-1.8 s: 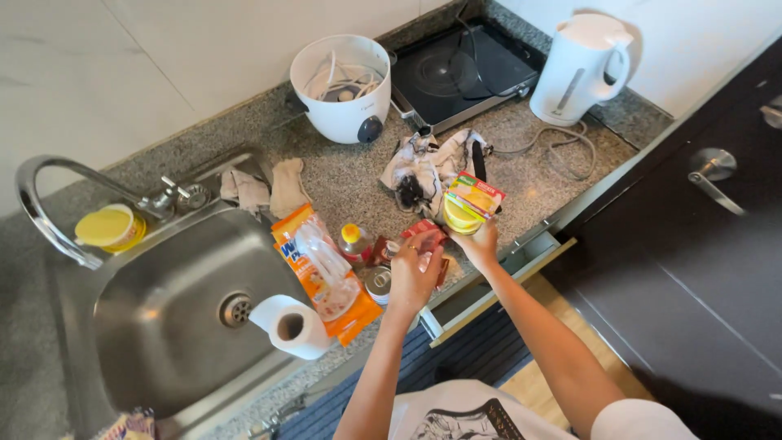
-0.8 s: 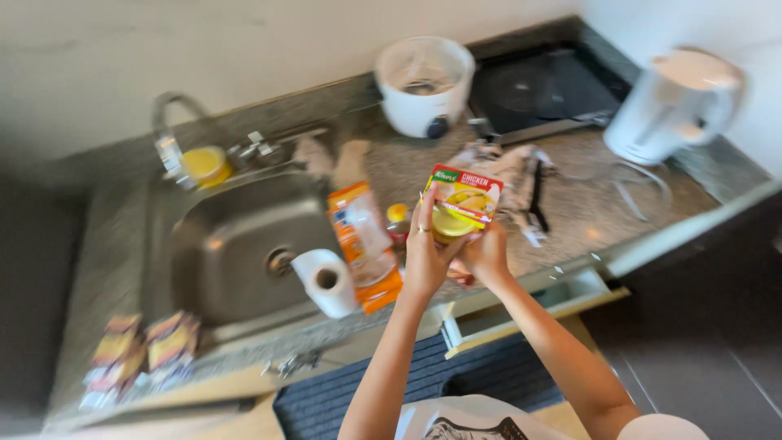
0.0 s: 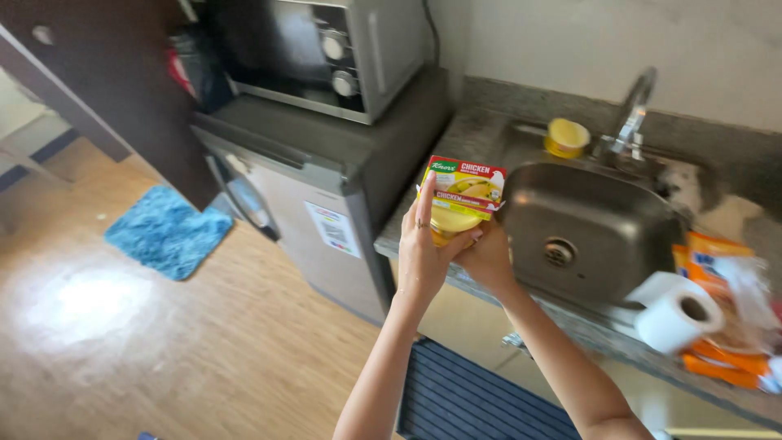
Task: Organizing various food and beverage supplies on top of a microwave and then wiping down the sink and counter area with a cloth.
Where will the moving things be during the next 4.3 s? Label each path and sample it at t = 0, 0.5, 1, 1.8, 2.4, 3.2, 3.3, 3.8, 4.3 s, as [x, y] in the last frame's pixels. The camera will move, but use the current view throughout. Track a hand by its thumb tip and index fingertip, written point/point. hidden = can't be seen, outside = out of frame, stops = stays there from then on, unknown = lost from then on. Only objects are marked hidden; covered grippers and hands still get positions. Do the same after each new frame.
stack of yellow tubs and Knorr boxes: [458, 205] [301, 95] outside outside outside outside stops
left hand: [484, 237]/[430, 175] [332, 125]/[264, 71] outside outside outside outside [234, 0]/outside [221, 5]/outside [326, 84]/[324, 60]
right hand: [435, 249]/[455, 212] [315, 129]/[329, 113] [271, 24]/outside outside outside outside outside outside [344, 92]/[366, 75]

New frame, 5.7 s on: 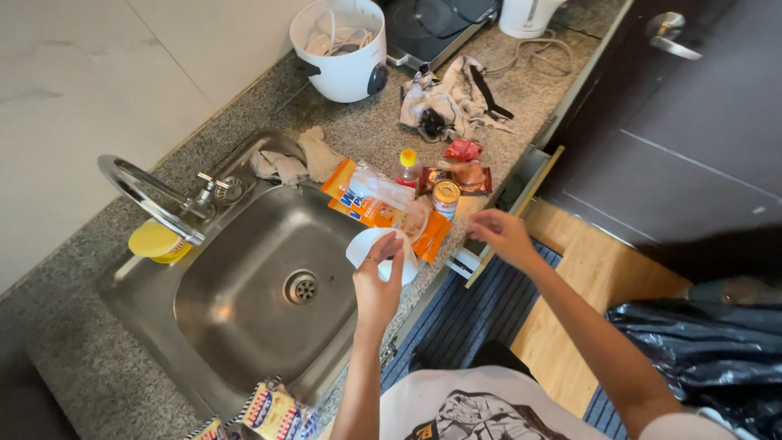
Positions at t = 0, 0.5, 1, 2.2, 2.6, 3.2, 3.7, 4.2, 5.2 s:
red Great Taste coffee sachet: [463, 150] [466, 150] [477, 119] [440, 158] [446, 160] [444, 172] [445, 178] [353, 403] hidden
brown Malkist packet with small pink bag: [457, 180] [457, 180] [457, 180] [445, 188] [438, 186] [449, 180] [450, 143] [377, 311] outside
left hand: [401, 252]/[396, 233] [460, 189]/[453, 175] [479, 166]/[471, 154] [455, 164]/[423, 171] [461, 164]/[427, 172] [462, 171]/[421, 179] [457, 175]/[416, 181] [375, 382]/[336, 405] unknown
right hand: [469, 227]/[470, 218] [461, 170]/[461, 156] [471, 127]/[472, 121] [450, 198]/[444, 178] [452, 204]/[443, 169] [467, 197]/[455, 160] [483, 161]/[448, 105] [418, 325]/[352, 280] outside

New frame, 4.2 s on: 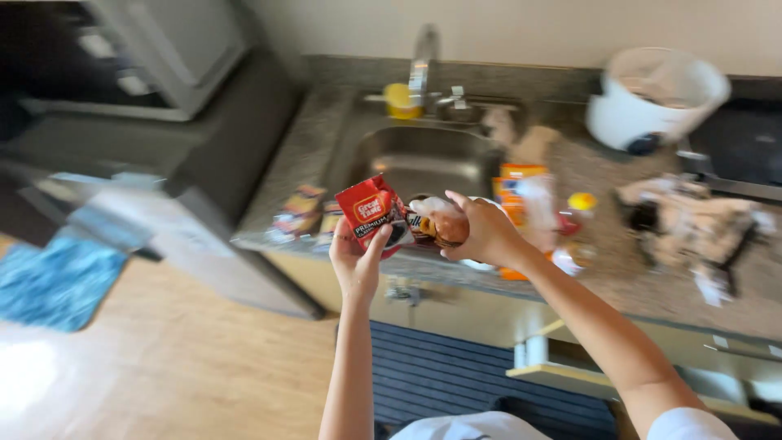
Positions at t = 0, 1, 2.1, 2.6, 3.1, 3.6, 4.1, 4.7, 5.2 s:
red Great Taste coffee sachet: [373, 214] outside outside outside outside outside outside outside outside
brown Malkist packet with small pink bag: [437, 224] [95, 93] outside outside stops
left hand: [391, 229]/[366, 213] outside outside outside outside outside outside [6, 17]/outside [180, 135]/[181, 116]
right hand: [445, 257]/[449, 194] [103, 119]/[92, 59] outside outside outside outside outside outside [233, 154]/[241, 146]

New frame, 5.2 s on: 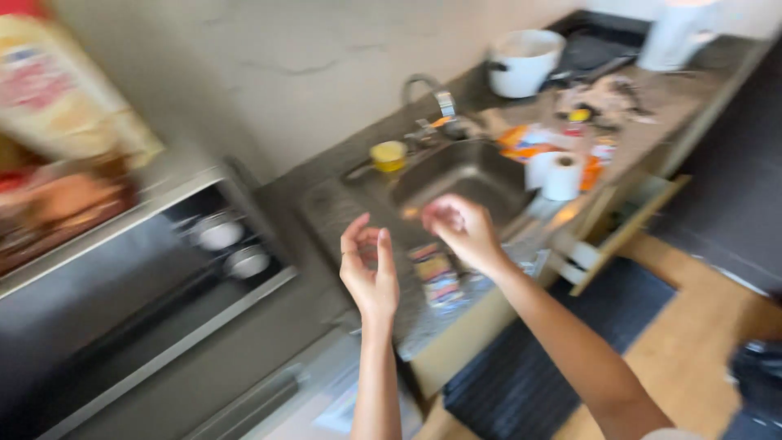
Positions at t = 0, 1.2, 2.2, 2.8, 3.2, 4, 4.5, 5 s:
Master sardine can: hidden [602, 146] [613, 134] [610, 131] [580, 185] [370, 282] [121, 202] [115, 161]
small oil bottle with yellow cap: hidden [594, 106] [584, 120] [621, 78] [594, 127] [373, 197] [155, 135] [136, 110]
left hand: [385, 234]/[369, 220] [595, 141]/[588, 135] [643, 127]/[601, 129] [636, 122]/[598, 123] [598, 175]/[565, 178] [392, 261]/[322, 272] [143, 184]/[49, 178] [138, 148]/[57, 139]
right hand: [425, 222]/[424, 211] [600, 160]/[602, 132] [587, 136]/[570, 114] [608, 86]/[608, 65] [589, 141]/[572, 105] [370, 209]/[355, 152] [126, 142]/[125, 75] [136, 128]/[129, 76]

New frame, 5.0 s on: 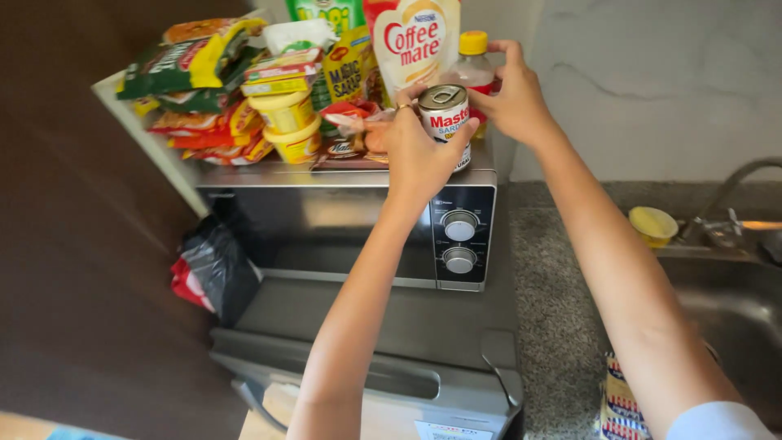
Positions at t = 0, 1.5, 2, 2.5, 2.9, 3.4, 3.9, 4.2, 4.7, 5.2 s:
brown Malkist packet with small pink bag: [358, 147] [358, 147] [358, 147] [358, 147] [358, 147] [358, 147] [358, 147] [358, 147] [358, 147] [376, 151]
Master sardine can: [446, 126] [441, 115] [373, 44] [376, 62] [378, 67] [381, 74] [393, 93] [393, 94] [385, 94] [373, 94]
small oil bottle with yellow cap: [473, 81] [490, 96] [460, 102] [446, 105] stops
left hand: [470, 123]/[422, 90] [461, 117]/[426, 78] [389, 47]/[356, 20] [383, 50]/[357, 32] [392, 65]/[363, 39] [394, 84]/[362, 57] [394, 82]/[370, 45] [390, 79]/[375, 43] [378, 75]/[374, 58] [368, 171]/[341, 157]
right hand: [465, 96]/[491, 50] [482, 142]/[499, 98] [451, 150]/[472, 108] [437, 150]/[462, 115] [438, 150]/[458, 111] [434, 152]/[461, 99] [435, 152]/[466, 95] [435, 152]/[463, 94] [438, 150]/[474, 98] [446, 158]/[471, 110]

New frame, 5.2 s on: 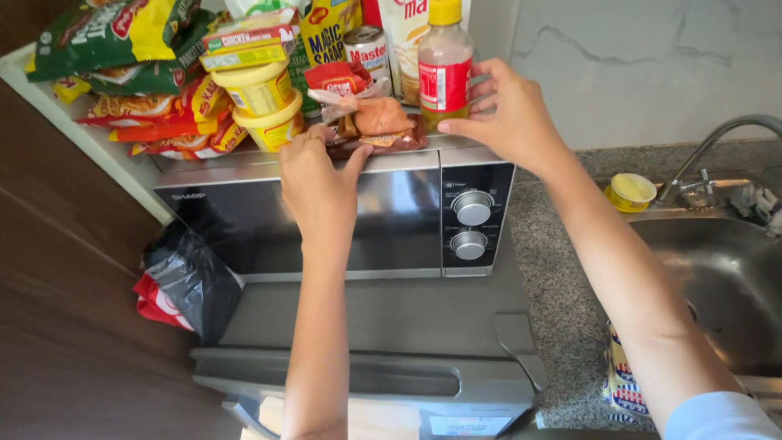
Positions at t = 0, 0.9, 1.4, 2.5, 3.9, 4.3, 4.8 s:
orange wipes packs with clear bag: outside outside outside outside outside [771, 327] outside
left hand: [364, 151]/[333, 137] [362, 143]/[334, 127] [353, 152]/[333, 126] outside outside outside outside
right hand: [447, 131]/[471, 75] [450, 135]/[473, 77] [458, 140]/[480, 83] outside outside outside outside

